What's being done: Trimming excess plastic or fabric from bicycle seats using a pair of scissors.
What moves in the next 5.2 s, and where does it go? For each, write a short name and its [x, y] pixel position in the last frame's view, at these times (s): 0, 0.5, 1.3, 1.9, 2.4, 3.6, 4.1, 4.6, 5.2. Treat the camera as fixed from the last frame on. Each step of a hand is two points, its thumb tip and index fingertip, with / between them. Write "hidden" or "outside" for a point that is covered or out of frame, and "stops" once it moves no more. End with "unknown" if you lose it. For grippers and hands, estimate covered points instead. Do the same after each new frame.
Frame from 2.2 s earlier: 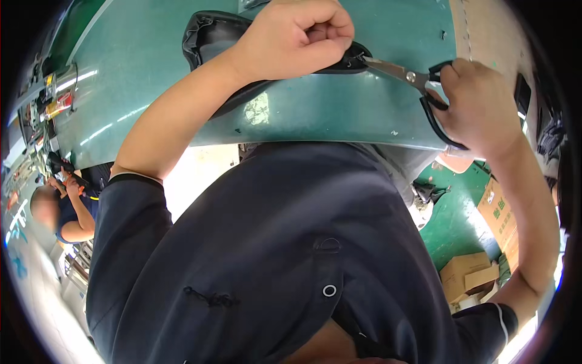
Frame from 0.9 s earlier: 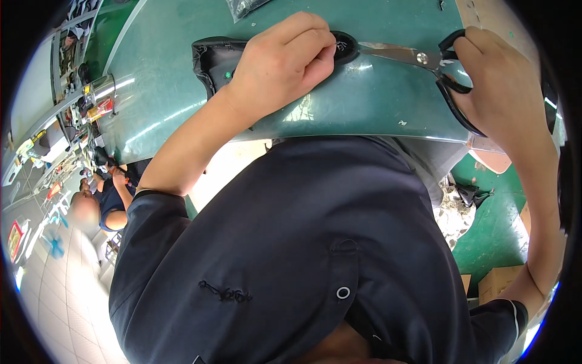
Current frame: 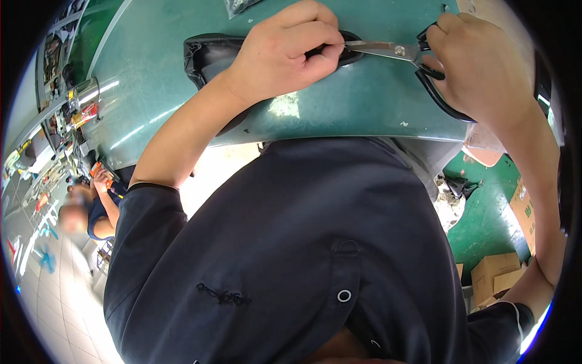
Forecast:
black-handled scissors: [402, 51] [457, 67] [403, 46] [389, 42] [434, 15] hidden hidden hidden hidden
left hand: [335, 44]/[336, 43] [340, 49]/[343, 38] [326, 44]/[327, 35] [321, 44]/[323, 39] [313, 24]/[307, 20] unknown
right hand: [437, 60]/[447, 47] [483, 85]/[498, 79] [440, 77]/[450, 54] [423, 63]/[432, 43] [457, 33]/[473, 29] unknown

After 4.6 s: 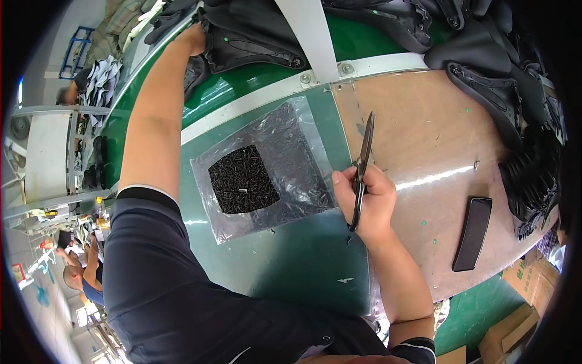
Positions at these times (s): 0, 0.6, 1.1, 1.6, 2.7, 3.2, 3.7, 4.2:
black-handled scissors: [363, 166] [356, 165] [343, 180] [362, 280] [340, 305] [330, 300] [328, 295] [361, 299]
black bicycle seat: [195, 66] [171, 79] [229, 298] [229, 303] stops
left hand: [196, 41]/[202, 29] [171, 82]/[165, 62] [283, 288]/[278, 268] [281, 298]/[290, 289] [281, 291]/[289, 295] [283, 292]/[283, 296] [285, 289]/[285, 294] [284, 299]/[289, 297]
right hand: [332, 176]/[346, 183] [327, 174]/[342, 181] [317, 203]/[341, 185] [360, 294]/[374, 286] [358, 317]/[363, 317] [353, 314]/[353, 305] [353, 304]/[358, 306] [375, 310]/[383, 309]

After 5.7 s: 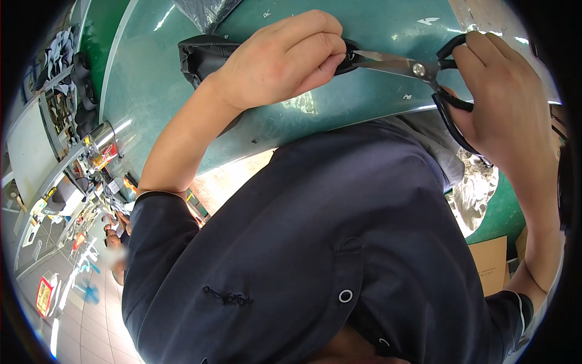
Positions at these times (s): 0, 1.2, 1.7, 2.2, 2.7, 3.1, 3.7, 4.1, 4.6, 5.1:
black-handled scissors: [419, 69] [456, 58] [405, 57] [429, 61] [413, 46] [395, 37] [409, 39] [375, 37] outside outside
left hand: [335, 59]/[339, 50] [326, 41]/[323, 42] [326, 59]/[323, 50] [339, 57]/[349, 45] [330, 45]/[317, 40] [333, 46]/[318, 41] [314, 52]/[308, 44] [316, 41]/[313, 34] [237, 13]/outside [436, 162]/[461, 152]
right hand: [456, 86]/[468, 66] [484, 77]/[491, 58] [444, 68]/[451, 48] [466, 70]/[481, 62] [454, 64]/[463, 43] [438, 59]/[448, 39] [444, 44]/[451, 24] [420, 40]/[426, 26] [458, 17]/[474, 4] unknown

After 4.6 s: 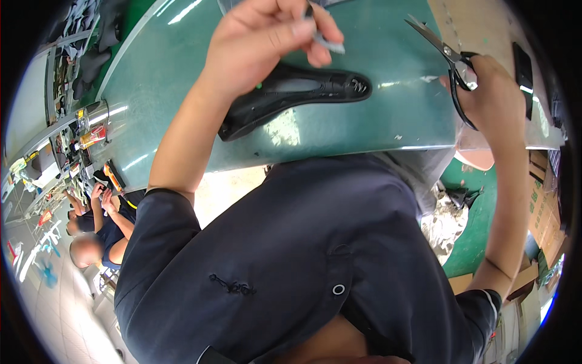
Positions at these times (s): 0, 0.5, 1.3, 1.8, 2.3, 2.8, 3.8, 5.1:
black-handled scissors: [449, 53] [445, 20] [449, 19] stops
black bicycle seat: hidden [45, 60] [45, 60] [45, 60] [115, 11] [98, 38] [147, 66] [166, 58]
left hand: [302, 42]/[311, 26] [415, 193]/[437, 186] unknown
right hand: [454, 78]/[471, 68] [450, 40]/[459, 29] [454, 40]/[463, 29] [457, 41]/[466, 31] [485, 54]/[486, 46] [515, 88]/[535, 101] [538, 88]/[533, 91] [537, 88]/[542, 99]

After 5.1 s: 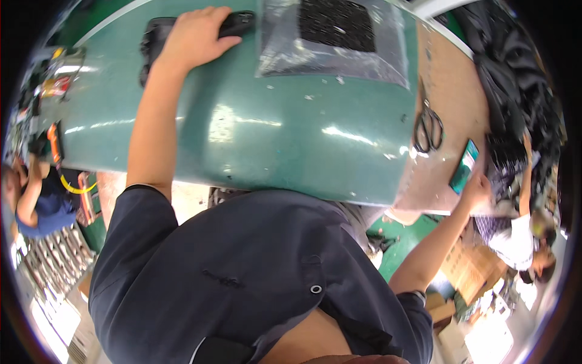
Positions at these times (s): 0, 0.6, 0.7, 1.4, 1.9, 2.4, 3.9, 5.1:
black-handled scissors: [426, 111] [427, 106] [429, 110] [428, 106] [428, 110] [429, 110] [465, 165] [405, 151]
black bicycle seat: [182, 41] [222, 95] [226, 97] hidden hidden hidden hidden hidden
black bicycle seat: hidden hidden hidden hidden hidden hidden [269, 96] [255, 91]
left hand: [238, 37]/[231, 14] [273, 120]/[285, 85] [275, 129]/[289, 93] outside outside outside [339, 134]/[349, 117] [324, 115]/[327, 109]
right hand: [476, 169]/[478, 177] [428, 125]/[435, 120] [428, 126]/[436, 120] [424, 122]/[436, 117] [424, 130]/[436, 124] [425, 131]/[437, 125] [441, 170]/[438, 154] [383, 163]/[399, 153]

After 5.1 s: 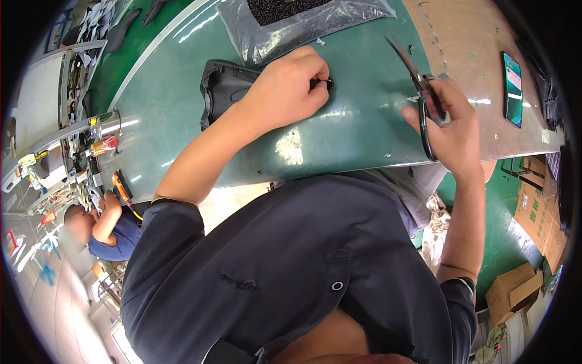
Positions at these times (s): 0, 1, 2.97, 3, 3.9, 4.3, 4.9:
black-handled scissors: [421, 86] [383, 94] [399, 85] [397, 87] [361, 94] [356, 89] [360, 93]
black bicycle seat: [250, 91] [257, 89] [267, 90] stops
left hand: [319, 85]/[319, 78] [312, 97]/[321, 90] [313, 98]/[317, 88] [313, 97]/[318, 87] [302, 96]/[307, 92] [303, 94]/[307, 91] [299, 92]/[304, 88]
right hand: [404, 111]/[421, 93] [406, 112]/[418, 94] [431, 106]/[435, 83] [431, 110]/[435, 86] [390, 118]/[399, 94] [390, 101]/[393, 86] [400, 109]/[403, 96]

